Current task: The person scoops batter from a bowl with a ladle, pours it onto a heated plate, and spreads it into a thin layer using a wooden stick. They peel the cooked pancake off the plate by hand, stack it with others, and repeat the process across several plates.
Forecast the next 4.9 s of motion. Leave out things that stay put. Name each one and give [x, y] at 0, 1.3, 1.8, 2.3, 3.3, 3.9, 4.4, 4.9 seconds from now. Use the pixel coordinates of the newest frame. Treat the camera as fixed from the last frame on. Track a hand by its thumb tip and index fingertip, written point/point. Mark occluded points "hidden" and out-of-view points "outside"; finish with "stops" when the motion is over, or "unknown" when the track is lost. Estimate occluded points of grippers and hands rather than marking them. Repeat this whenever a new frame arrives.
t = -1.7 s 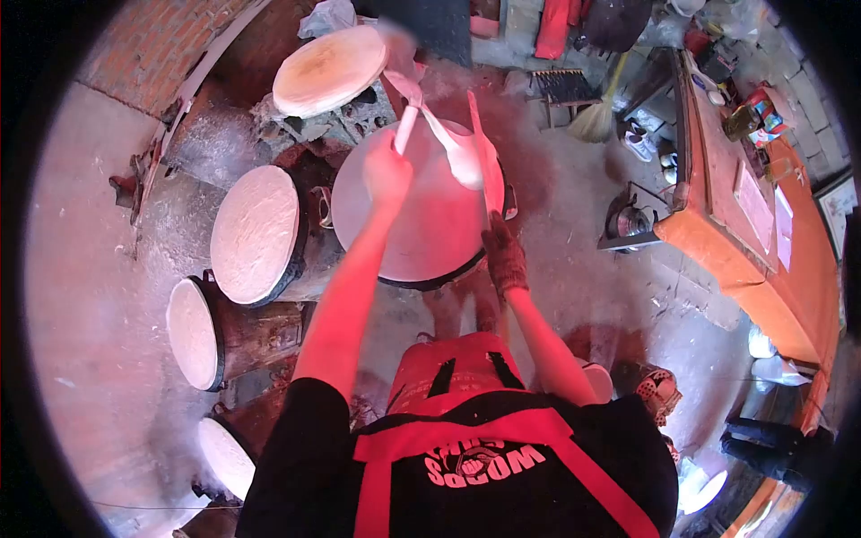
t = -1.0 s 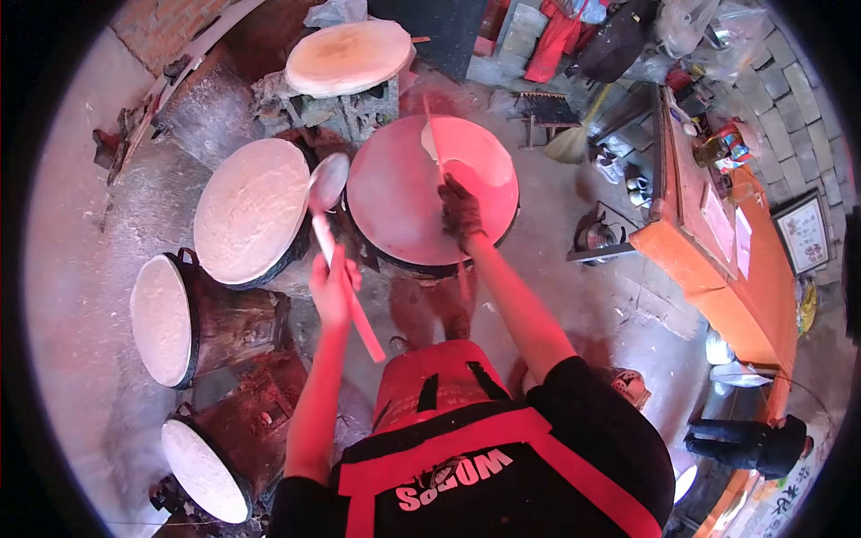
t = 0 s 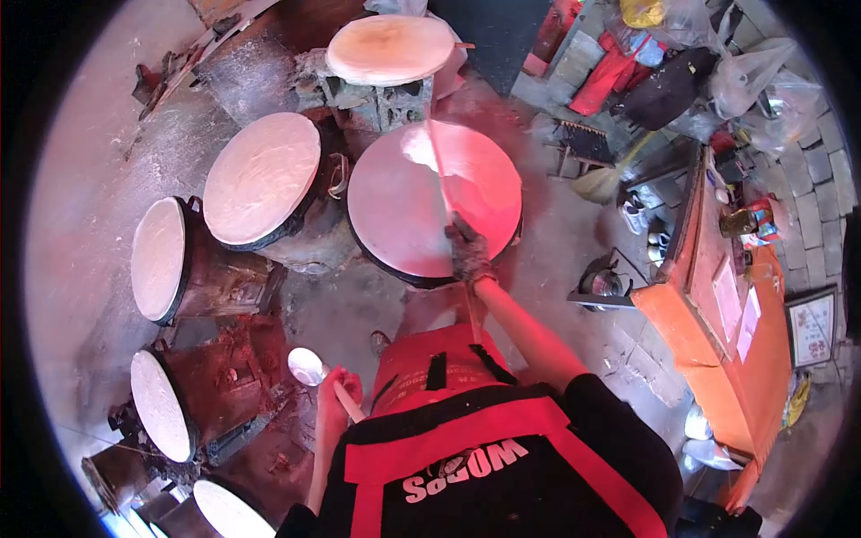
metal ladle with pale handle: [331, 385] [373, 417] [314, 368] [240, 429] [283, 399] [341, 381] [333, 379] [310, 363]
long flat wooden stick: [453, 226] [467, 214] [457, 292] [329, 212] [448, 310] [476, 289] [516, 241] [440, 266]
left hand: [340, 368]/[340, 374] [380, 401]/[377, 396] [325, 369]/[331, 360] [247, 430]/[252, 419] [296, 398]/[302, 389] [356, 383]/[360, 373] [350, 378]/[354, 367] [321, 366]/[329, 364]
right hand: [450, 233]/[456, 221] [501, 227]/[489, 222] [493, 329]/[484, 318] [341, 221]/[344, 216] [443, 318]/[445, 302] [488, 316]/[481, 310] [512, 247]/[511, 240] [440, 271]/[452, 257]

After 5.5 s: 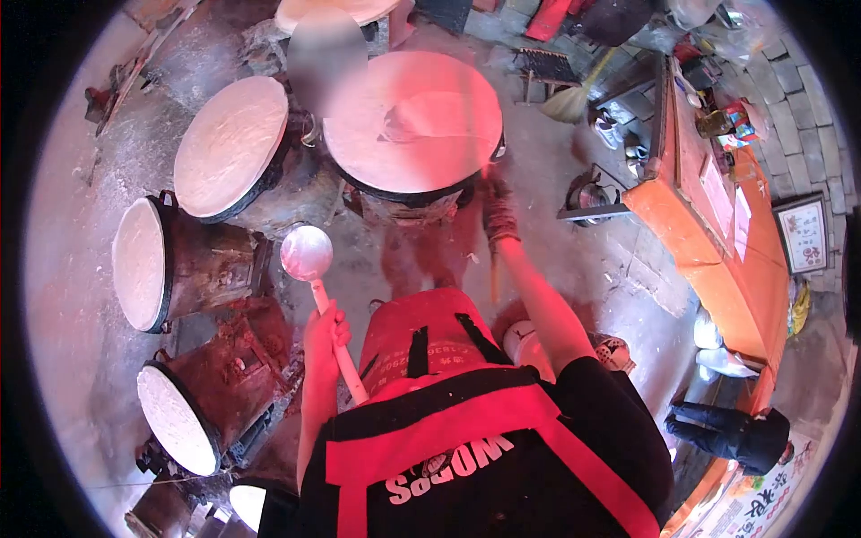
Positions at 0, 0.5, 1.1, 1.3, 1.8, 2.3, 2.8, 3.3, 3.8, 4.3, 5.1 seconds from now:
metal ladle with pale handle: [323, 301] [333, 303] [364, 198] [334, 180] [334, 302] [382, 359] [369, 380] [356, 387] [350, 386] [315, 426] [295, 438]
long flat wooden stick: [486, 186] [461, 186] [402, 222] [437, 218] [508, 204] [377, 390] [371, 401] [359, 406] [354, 406] [326, 441] [309, 448]
thin round pancake: [231, 147] [231, 147] [231, 147] [231, 147] [231, 147] [231, 147] [231, 147] [231, 147] [231, 147] [231, 147] outside
left hand: [332, 304]/[332, 309] [341, 307]/[341, 306] [368, 185]/[364, 189] [331, 183]/[336, 184] [337, 300]/[343, 299] [386, 358]/[390, 356] [371, 378]/[377, 375] [357, 384]/[361, 382] [351, 383]/[355, 381] [314, 426]/[319, 420] [299, 436]/[301, 429]
right hand: [472, 184]/[477, 174] [456, 187]/[452, 169] [418, 256]/[418, 243] [445, 231]/[440, 224] [503, 227]/[503, 217] [403, 320]/[400, 312] [406, 209]/[409, 203] [420, 200]/[420, 195] [407, 209]/[403, 204] [310, 275]/[298, 271] outside

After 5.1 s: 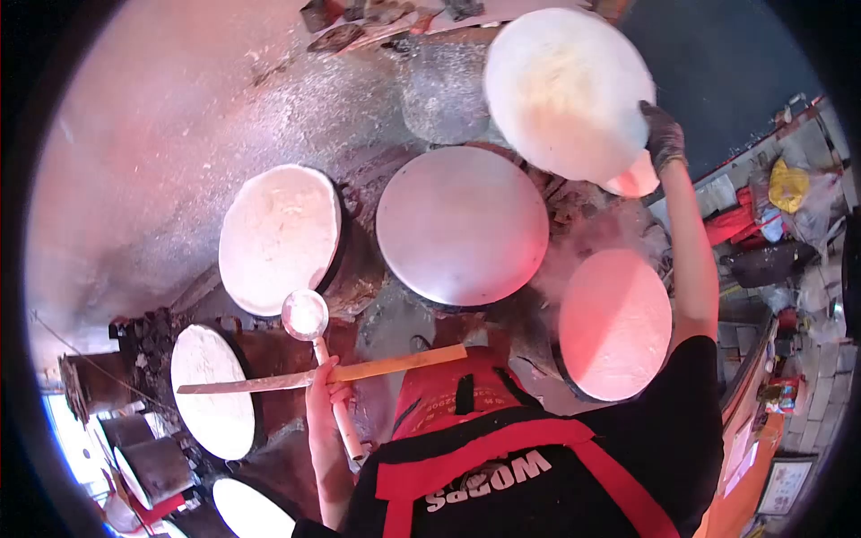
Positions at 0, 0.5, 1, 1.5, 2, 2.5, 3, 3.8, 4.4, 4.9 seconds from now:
metal ladle with pale handle: [324, 360] [406, 391] [441, 510] outside outside outside hidden outside [548, 254] [469, 184]
long flat wooden stick: [324, 375] [425, 401] [456, 511] outside outside outside outside [563, 420] [582, 301] [543, 273]
thin round pancake: [569, 94] [605, 137] [618, 168] stops
left hand: [328, 363]/[334, 360] [398, 398]/[411, 392] [437, 506]/[446, 499] outside outside outside unknown
right hand: [639, 111]/[632, 108] [649, 156]/[642, 153] [529, 284]/[512, 261] outside outside outside outside [607, 452]/[595, 441] [584, 331]/[579, 322] [545, 289]/[548, 279]

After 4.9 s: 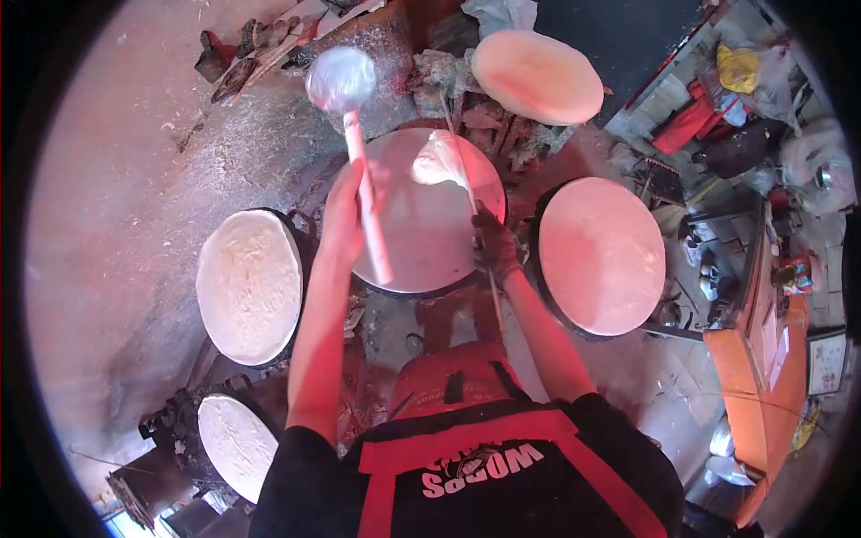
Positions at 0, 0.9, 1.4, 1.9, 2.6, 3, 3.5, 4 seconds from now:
metal ladle with pale handle: [357, 155] [302, 334] [335, 357] [355, 389] [397, 413] [377, 386] [328, 462] [335, 458]
long flat wooden stick: [475, 213] [465, 228] [477, 208] [457, 210] [462, 221] [476, 259] [335, 265] [388, 311]
left hand: [361, 169]/[373, 179] [326, 349]/[327, 359] [363, 365]/[364, 364] [386, 387]/[381, 378] [432, 411]/[422, 405] [408, 403]/[402, 392] [358, 475]/[354, 466] [362, 474]/[358, 463]
right hand: [482, 229]/[482, 217] [458, 237]/[462, 222] [474, 226]/[469, 213] [489, 219]/[477, 212] [511, 217]/[501, 221] [527, 276]/[516, 266] [347, 276]/[338, 280] [386, 325]/[392, 307]

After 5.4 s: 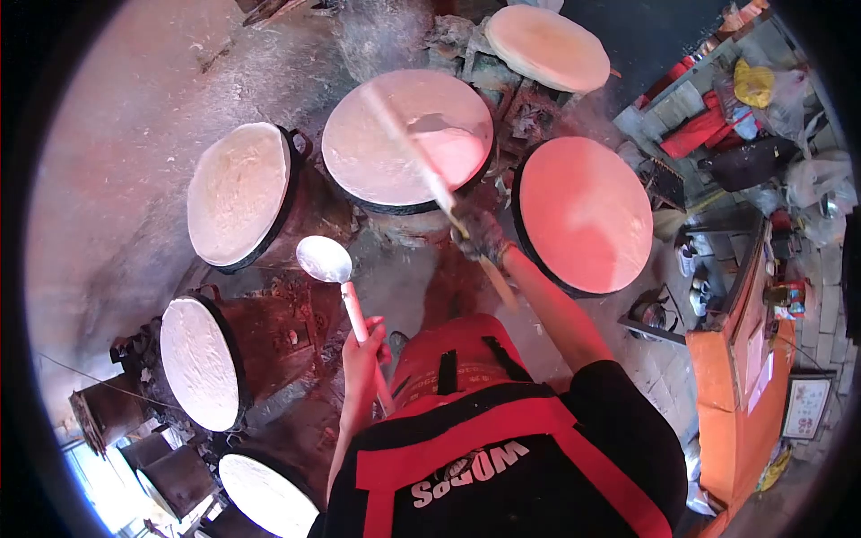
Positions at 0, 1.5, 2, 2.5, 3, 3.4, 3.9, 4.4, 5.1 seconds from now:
metal ladle with pale handle: [354, 309] [362, 236] [371, 178] [335, 277] [266, 354] [196, 358] [165, 279] [176, 188] [172, 157]
long flat wooden stick: [441, 192] [462, 181] [432, 191] [493, 198] [297, 221] [205, 272] outside [617, 68] [581, 101]
thin round pancake: [238, 194] [238, 194] [238, 194] [238, 194] [238, 194] [238, 194] outside [541, 46] [536, 41]
left hand: [379, 329]/[379, 322] [370, 243]/[370, 253] [380, 181]/[391, 172] [339, 279]/[339, 284] [267, 360]/[273, 356] [201, 360]/[203, 356] [166, 286]/[165, 285] [160, 194]/[165, 188] [171, 159]/[175, 158]
right hand: [460, 218]/[455, 211] [474, 199]/[468, 191] [459, 215]/[450, 215] [494, 234]/[490, 225] [317, 246]/[318, 228] [220, 250]/[220, 243] outside [603, 62]/[597, 63] [573, 92]/[564, 96]

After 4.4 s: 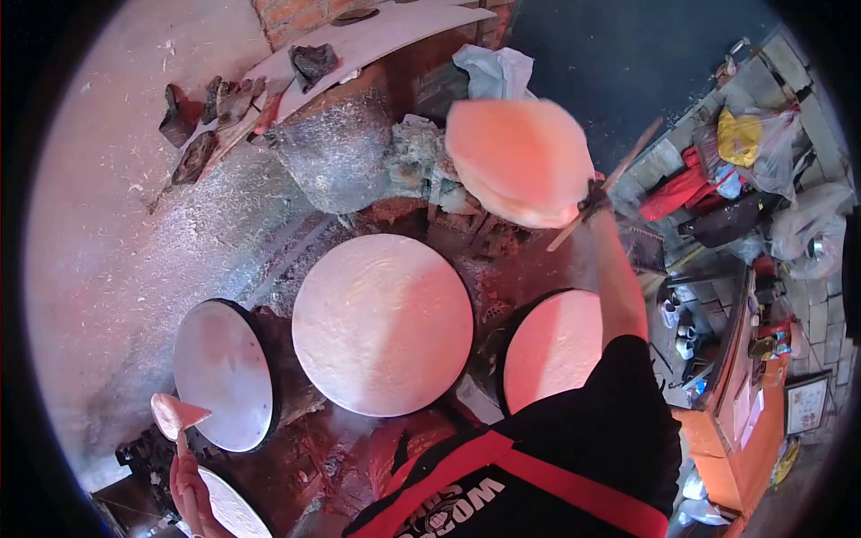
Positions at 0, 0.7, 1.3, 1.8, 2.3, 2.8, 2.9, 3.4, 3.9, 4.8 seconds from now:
metal ladle with pale handle: [183, 451] [165, 427] [167, 374] [209, 491] [232, 520] [257, 523] [261, 521] [270, 523] [283, 526] outside
long flat wooden stick: [605, 186] [567, 240] [263, 415] [231, 418] [218, 433] [225, 414] [232, 414] [230, 392] [216, 378] [297, 459]
left hand: [171, 457]/[174, 456] [165, 429]/[169, 428] [177, 392]/[170, 387] [213, 490]/[219, 498] [242, 520]/[246, 522] [269, 521]/[272, 520] [272, 520]/[275, 519] [280, 520]/[282, 516] [293, 522]/[296, 518] outside
right hand: [590, 180]/[583, 180] [558, 231]/[548, 234] [275, 440]/[271, 422] [235, 428]/[233, 411] [221, 439]/[218, 425] [233, 423]/[227, 411] [243, 418]/[237, 409] [248, 378]/[237, 375] [235, 364]/[232, 366] [319, 472]/[315, 476]

